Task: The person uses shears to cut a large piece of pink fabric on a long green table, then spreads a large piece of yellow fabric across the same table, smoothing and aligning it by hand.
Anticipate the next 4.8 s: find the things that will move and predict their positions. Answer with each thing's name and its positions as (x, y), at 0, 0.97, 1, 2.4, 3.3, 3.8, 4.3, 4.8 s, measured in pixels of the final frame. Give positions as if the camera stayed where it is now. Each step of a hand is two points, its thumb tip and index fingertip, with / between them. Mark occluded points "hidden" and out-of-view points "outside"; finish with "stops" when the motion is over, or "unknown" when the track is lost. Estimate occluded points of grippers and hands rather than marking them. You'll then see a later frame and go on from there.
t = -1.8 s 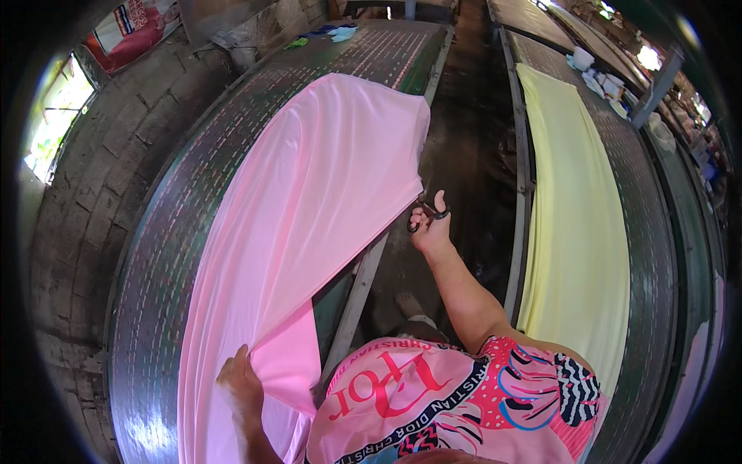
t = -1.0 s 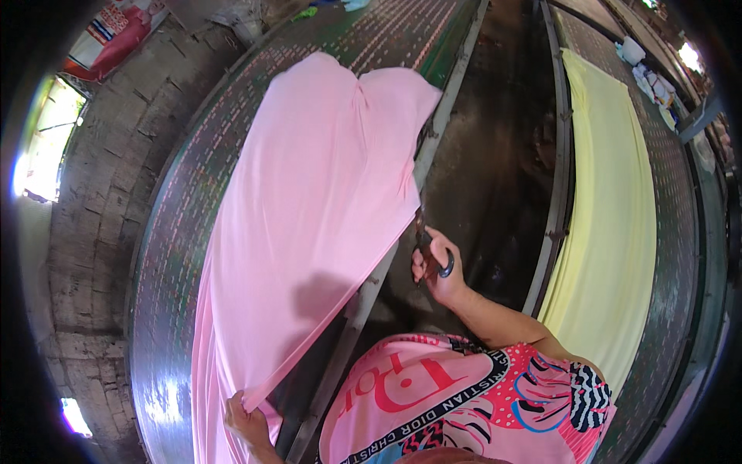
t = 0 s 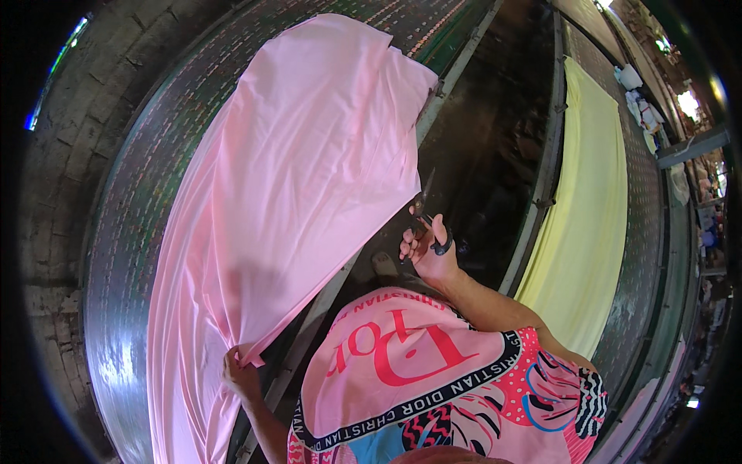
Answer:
black-handled shears: (422, 218) (416, 203) (418, 199) (407, 164) (342, 83) (302, 118) outside (460, 74)
large pink fabric: (284, 215) (288, 155) (288, 155) (259, 202) (257, 180) (239, 209) (250, 179) (264, 172)
left hand: (242, 356)/(237, 347) (344, 131)/(342, 124) (358, 129)/(355, 123) (355, 166)/(343, 164) (307, 287)/(305, 283) (300, 301)/(297, 296) (305, 218)/(302, 216) (336, 209)/(330, 213)
right hand: (441, 215)/(411, 212) (441, 209)/(404, 202) (443, 207)/(406, 200) (402, 178)/(398, 166) (343, 103)/(340, 80) (319, 123)/(311, 109) (396, 8)/outside (455, 92)/(460, 75)

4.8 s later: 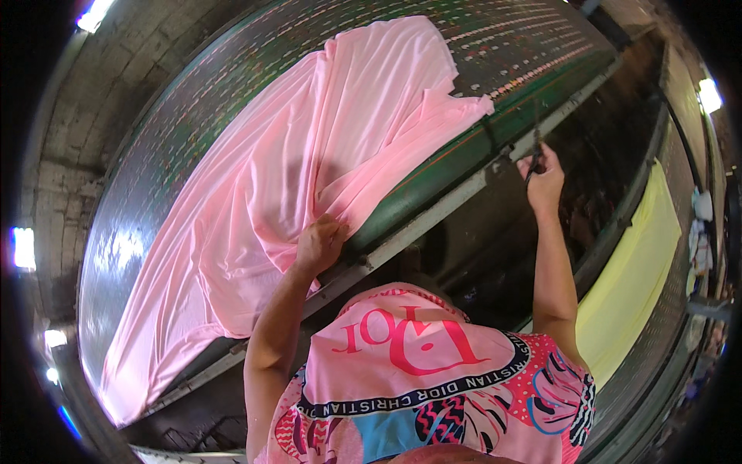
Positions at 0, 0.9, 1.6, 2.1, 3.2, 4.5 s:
black-handled shears: (537, 145) (374, 284) (382, 281) (385, 285) (394, 257) (415, 298)
large pink fabric: (278, 186) (257, 218) (272, 226) (268, 224) (262, 240) (325, 249)
left hand: (346, 234)/(339, 235) (348, 211)/(344, 207) (360, 239)/(358, 234) (341, 240)/(333, 243) (342, 241)/(334, 249) (398, 281)/(412, 265)
right hand: (522, 162)/(536, 144) (375, 293)/(367, 284) (389, 289)/(372, 285) (389, 296)/(376, 287) (393, 273)/(382, 251) (425, 302)/(409, 290)

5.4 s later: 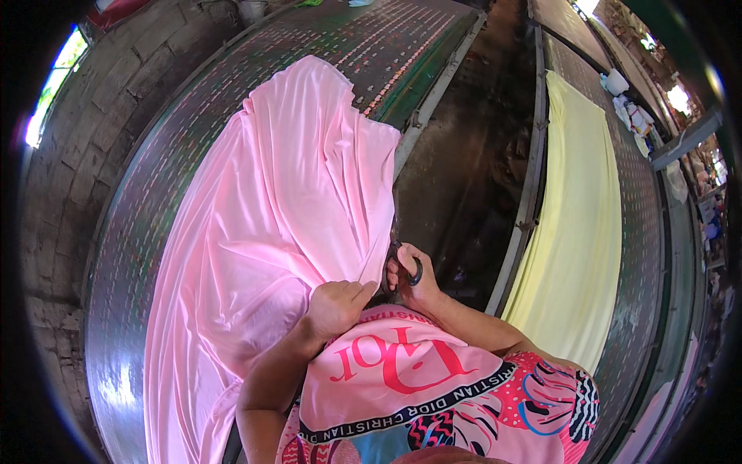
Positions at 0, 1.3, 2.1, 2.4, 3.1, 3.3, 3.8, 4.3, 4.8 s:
black-handled shears: (397, 252) (375, 38) (361, 191) (382, 187) (407, 167) (400, 154) (378, 188) (391, 235) (405, 247)
large pink fabric: (264, 238) (172, 302) (262, 179) (307, 150) (309, 146) (274, 163) (217, 224) (230, 196) (210, 232)
left hand: (362, 300)/(372, 287) (251, 122)/(248, 97) (346, 205)/(339, 192) (366, 196)/(361, 194) (312, 261)/(316, 248) (322, 260)/(321, 246) (363, 180)/(354, 177) (359, 223)/(358, 215) (384, 263)/(384, 252)
right hand: (405, 248)/(392, 260) (405, 39)/(363, 51) (377, 181)/(355, 201) (402, 181)/(375, 199) (424, 168)/(394, 173) (417, 162)/(388, 156) (390, 206)/(376, 203) (415, 240)/(388, 242) (425, 241)/(398, 253)

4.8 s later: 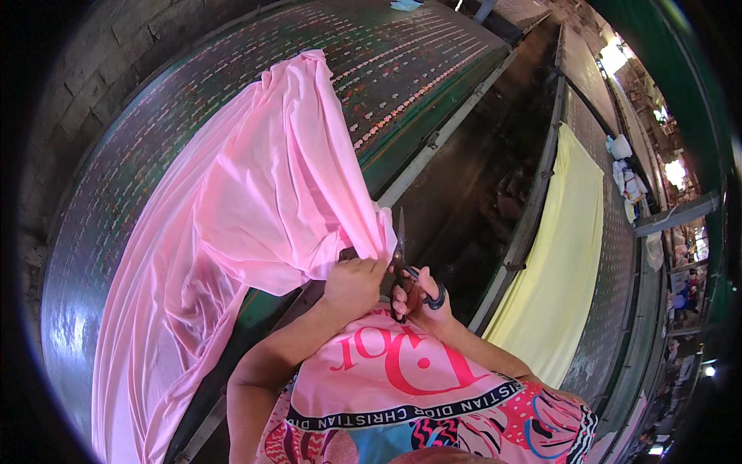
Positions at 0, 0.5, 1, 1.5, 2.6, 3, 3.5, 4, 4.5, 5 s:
black-handled shears: (403, 266) (418, 256) (420, 209) (469, 171) (498, 95) (468, 74) (441, 57) (430, 41) hidden hidden
large pink fabric: (226, 220) (201, 253) (283, 156) (424, 47) (406, 52) stops
left hand: (377, 276)/(380, 266) (364, 298)/(367, 287) (240, 169)/(250, 177) (381, 30)/(374, 29) (376, 119)/(363, 103) (381, 117)/(365, 104) (413, 117)/(403, 107) (497, 144)/(493, 140) (559, 224)/(565, 236) (562, 221)/(570, 234)
right hand: (426, 265)/(394, 270) (440, 254)/(412, 252) (408, 225)/(418, 202) (462, 167)/(466, 162) (497, 99)/(498, 98) (473, 82)/(474, 77) (455, 68)/(449, 63) (441, 43)/(434, 42) (425, 41)/(418, 35) (452, 73)/(454, 72)

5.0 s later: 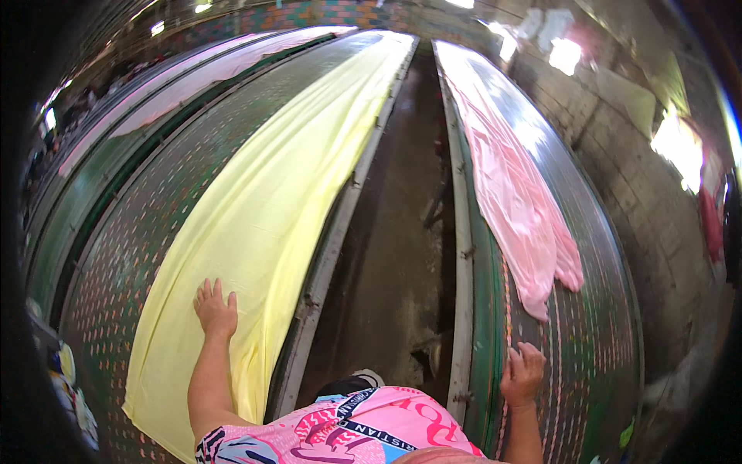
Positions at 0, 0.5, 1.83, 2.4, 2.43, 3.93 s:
large yellow fabric: (267, 215) (267, 215) (236, 245) (217, 291) (217, 293) (207, 425)
left hand: (232, 296)/(216, 281) (244, 291)/(227, 276) (237, 461)/(233, 463) outside outside outside
right hand: (511, 364)/(514, 352) (397, 273)/(389, 268) (276, 338)/(262, 339) (256, 456)/(254, 452) (251, 460)/(253, 457) outside

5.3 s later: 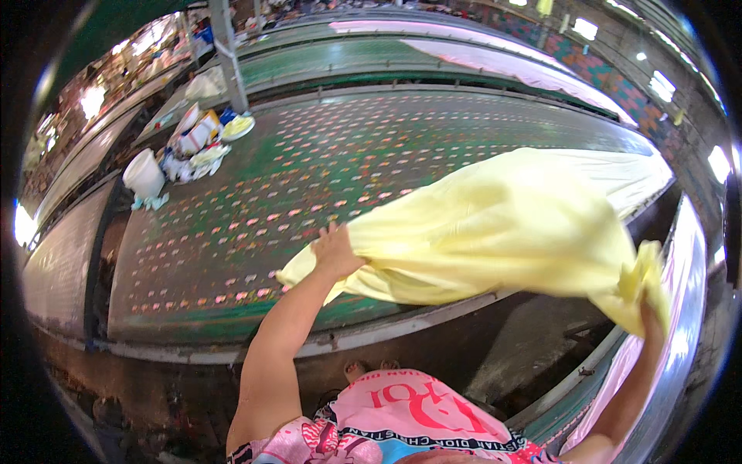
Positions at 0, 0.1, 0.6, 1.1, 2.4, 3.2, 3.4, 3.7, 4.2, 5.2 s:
large yellow fabric: (510, 226) (501, 238) (531, 247) (389, 249) (260, 72) (339, 146) (300, 139) (283, 159) (331, 172) (354, 142)
left hand: (360, 258)/(336, 221) (351, 257)/(334, 227) (411, 297)/(423, 267) (264, 242)/(281, 237) (204, 99)/(202, 98) (254, 210)/(257, 204) (263, 248)/(279, 250) (220, 221)/(258, 226) (130, 251)/(137, 239) (163, 139)/(167, 142)
right hand: (640, 291)/(641, 284) (605, 337)/(608, 336) (616, 319)/(612, 306) (670, 106)/(647, 92) outside (312, 208)/(324, 220) (291, 191)/(293, 185) (240, 294)/(229, 279) (382, 197)/(364, 192) (490, 76)/(484, 83)

